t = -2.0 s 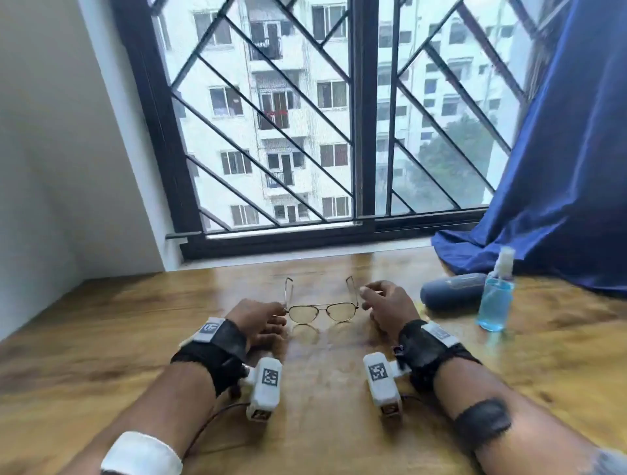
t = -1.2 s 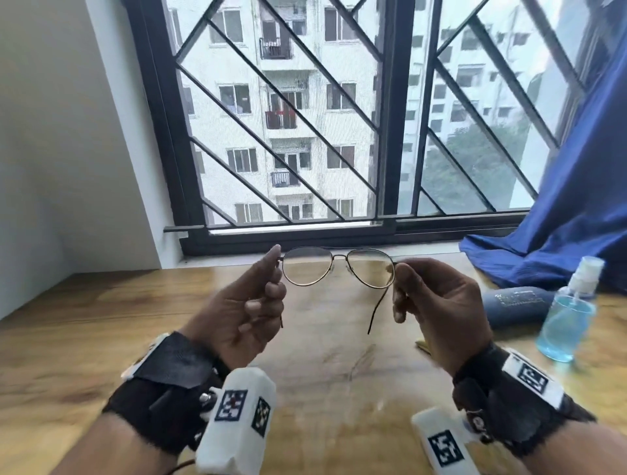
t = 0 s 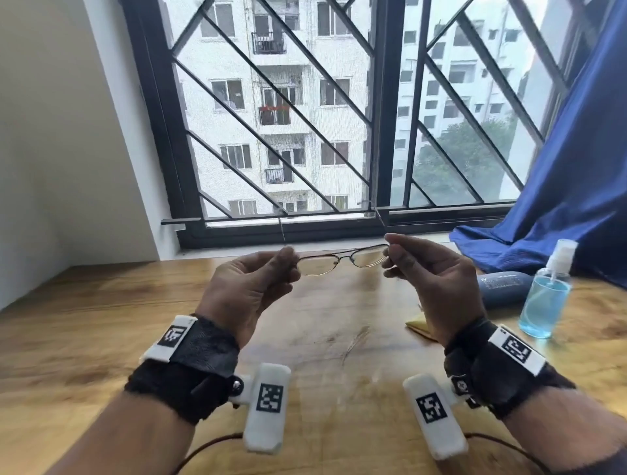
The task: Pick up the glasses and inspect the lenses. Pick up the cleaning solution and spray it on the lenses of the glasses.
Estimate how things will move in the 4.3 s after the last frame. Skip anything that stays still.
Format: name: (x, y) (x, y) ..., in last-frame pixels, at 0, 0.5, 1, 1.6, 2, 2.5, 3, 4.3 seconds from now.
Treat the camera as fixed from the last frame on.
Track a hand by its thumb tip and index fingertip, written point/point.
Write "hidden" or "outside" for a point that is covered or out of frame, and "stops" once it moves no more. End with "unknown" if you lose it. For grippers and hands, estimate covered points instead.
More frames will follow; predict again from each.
metal-framed glasses: (343, 259) (344, 251) (343, 242) (341, 273) (334, 315) stops
blue spray bottle: (546, 300) (546, 300) (546, 300) (546, 300) (546, 300) (546, 300) (537, 281) (381, 334)
small clear bottle cap: (565, 250) (565, 250) (565, 250) (565, 250) (565, 250) (556, 243) (547, 236) hidden
left hand: (288, 255)/(295, 259) (296, 263)/(293, 248) (293, 258)/(285, 243) (294, 264)/(288, 257) (294, 306)/(292, 313) (289, 267)/(296, 272) (305, 265)/(314, 269) (225, 269)/(219, 265)
right hand: (395, 251)/(394, 235) (396, 259)/(403, 237) (395, 257)/(402, 243) (387, 269)/(384, 255) (374, 311)/(372, 309) (479, 218)/(511, 204) (511, 267)/(519, 267) (333, 323)/(355, 324)

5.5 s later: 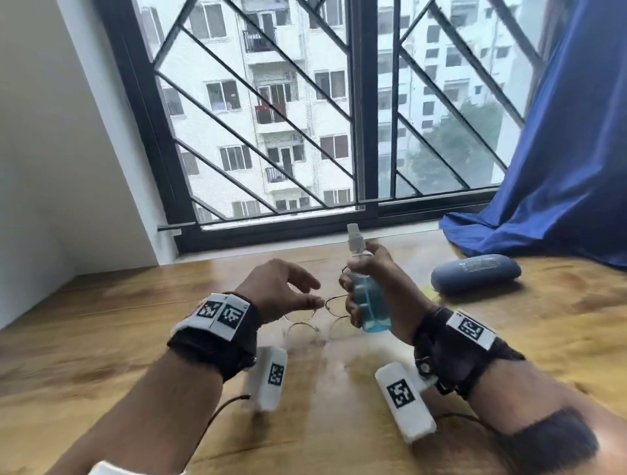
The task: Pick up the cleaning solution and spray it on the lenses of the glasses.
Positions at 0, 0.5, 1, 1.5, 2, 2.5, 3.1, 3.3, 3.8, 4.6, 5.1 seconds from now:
metal-framed glasses: (324, 304) (317, 260) (285, 245) (297, 247) (271, 233) (273, 231) (322, 248) (331, 251) (349, 302) (316, 272) (311, 267)
blue spray bottle: (367, 291) (371, 285) (388, 258) (379, 270) (366, 285) (371, 280) (375, 282) (394, 261) (395, 243) (382, 275) (384, 276)
left hand: (322, 299)/(317, 286) (317, 268)/(314, 269) (279, 245)/(276, 243) (290, 249)/(288, 247) (261, 236)/(260, 234) (265, 236)/(264, 233) (316, 263)/(313, 254) (321, 259)/(320, 256) (345, 289)/(347, 293) (308, 274)/(303, 274) (303, 267)/(298, 268)
right hand: (345, 267)/(348, 249) (349, 256)/(347, 213) (367, 231)/(375, 179) (356, 244)/(360, 204) (340, 261)/(339, 210) (346, 257)/(349, 216) (342, 271)/(346, 246) (360, 253)/(372, 225) (366, 252)/(373, 225) (355, 259)/(351, 212) (358, 257)/(351, 215)

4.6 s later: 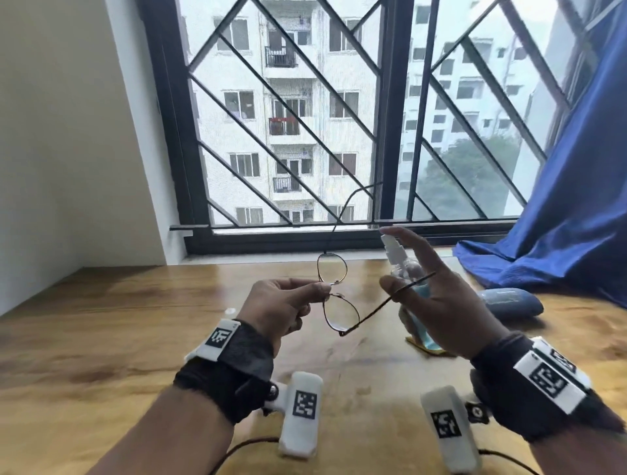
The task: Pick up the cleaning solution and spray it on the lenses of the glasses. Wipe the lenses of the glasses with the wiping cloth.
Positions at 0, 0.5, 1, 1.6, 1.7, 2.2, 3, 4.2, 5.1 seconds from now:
metal-framed glasses: (335, 290) (330, 284) (312, 271) (301, 310) (297, 314) (299, 324) stops
blue spray bottle: (415, 302) (417, 302) (408, 330) (466, 271) (439, 279) (398, 312) (384, 331) (542, 303) (540, 304)
small clear bottle cap: (230, 313) (230, 313) (230, 313) (230, 313) (230, 313) (230, 313) (289, 266) (569, 257) (559, 260)
left hand: (329, 291)/(323, 291) (324, 283)/(318, 283) (306, 269)/(300, 272) (297, 305)/(290, 307) (296, 310)/(289, 313) (247, 283)/(242, 290) (279, 259)/(282, 259) (343, 277)/(346, 264) (297, 292)/(284, 305)
right hand: (383, 281)/(384, 232) (386, 279)/(384, 235) (371, 310)/(357, 266) (457, 228)/(485, 191) (422, 243)/(443, 198) (368, 282)/(379, 233) (348, 308)/(355, 249) (523, 268)/(533, 263) (468, 246)/(480, 226)

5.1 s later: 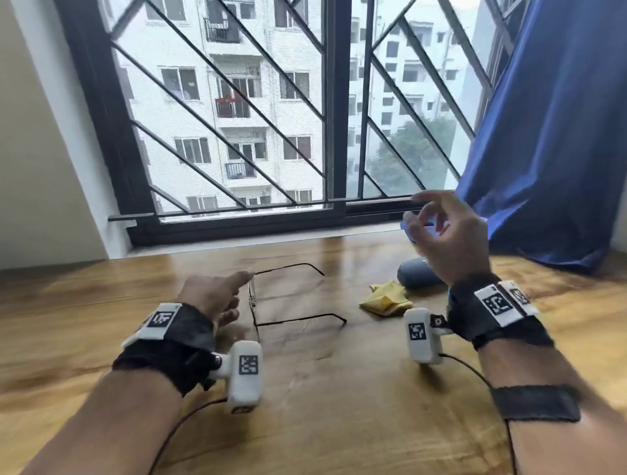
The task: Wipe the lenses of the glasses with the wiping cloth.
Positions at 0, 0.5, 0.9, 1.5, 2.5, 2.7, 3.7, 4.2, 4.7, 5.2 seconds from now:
metal-framed glasses: (255, 301) (252, 299) (274, 278) (291, 274) (294, 271) (298, 276) (297, 277) (295, 278) (298, 278) (308, 284)
yellow wiping cloth: (386, 300) (378, 303) (348, 277) (336, 268) (327, 276) (329, 285) (336, 280) (339, 285) (335, 277) (336, 274)
left hand: (254, 272)/(241, 286) (248, 301)/(240, 310) (267, 283)/(265, 287) (283, 276)/(282, 282) (289, 269)/(292, 277) (292, 274)/(295, 282) (289, 273)/(295, 281) (287, 274)/(295, 282) (290, 273)/(296, 282) (300, 279)/(307, 287)
right hand: (408, 215)/(417, 196) (374, 311)/(377, 296) (361, 245)/(358, 253) (327, 220)/(327, 231) (319, 261)/(311, 250) (316, 271)/(310, 263) (329, 260)/(315, 251) (329, 266)/(312, 260) (332, 260)/(312, 248) (337, 260)/(306, 246)

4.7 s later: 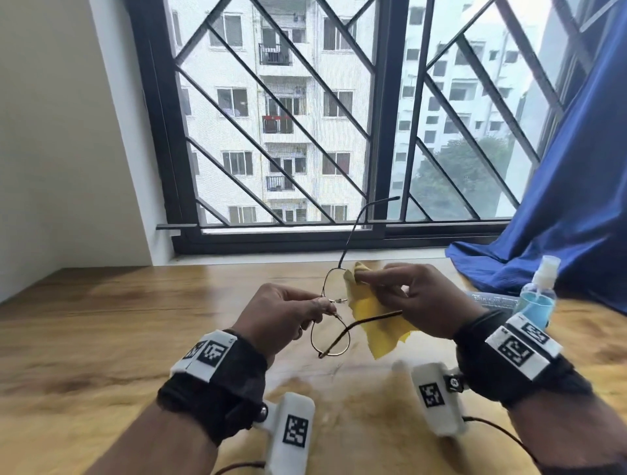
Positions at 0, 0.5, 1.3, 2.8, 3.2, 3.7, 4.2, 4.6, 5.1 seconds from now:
metal-framed glasses: (334, 308) (345, 316) (336, 311) (344, 317) (342, 313) (333, 311) (329, 307) stops
yellow wiping cloth: (376, 312) (377, 309) (373, 311) (375, 313) (377, 311) (370, 325) (365, 325) (372, 318) (365, 326)
left hand: (326, 302)/(332, 312) (337, 310)/(344, 320) (329, 306)/(335, 315) (334, 309)/(341, 319) (330, 306)/(336, 314) (324, 303)/(331, 310) (320, 297)/(324, 308) (321, 299)/(328, 308) (320, 294)/(328, 303)
right hand: (372, 291)/(352, 277) (378, 292)/(345, 273) (380, 290)/(346, 271) (374, 293)/(339, 272) (371, 291)/(338, 267) (361, 303)/(327, 282) (372, 313)/(326, 281) (372, 305)/(336, 282) (366, 310)/(324, 275)

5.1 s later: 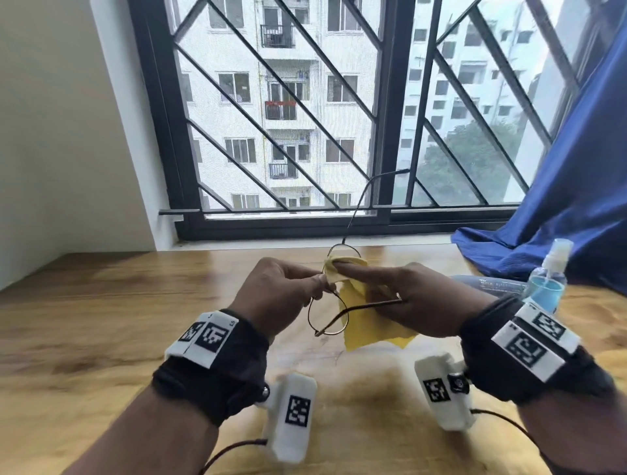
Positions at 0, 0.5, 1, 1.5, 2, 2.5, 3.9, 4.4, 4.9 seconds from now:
yellow wiping cloth: (370, 309) (380, 304) (384, 300) (376, 304) (380, 294) (379, 299) (380, 297) (376, 298) (379, 288)
right hand: (370, 293)/(328, 257) (374, 288)/(334, 249) (381, 284)/(343, 240) (379, 286)/(334, 261) (387, 279)/(345, 251) (379, 282)/(334, 256) (387, 282)/(338, 248) (390, 276)/(336, 256) (404, 275)/(343, 250)

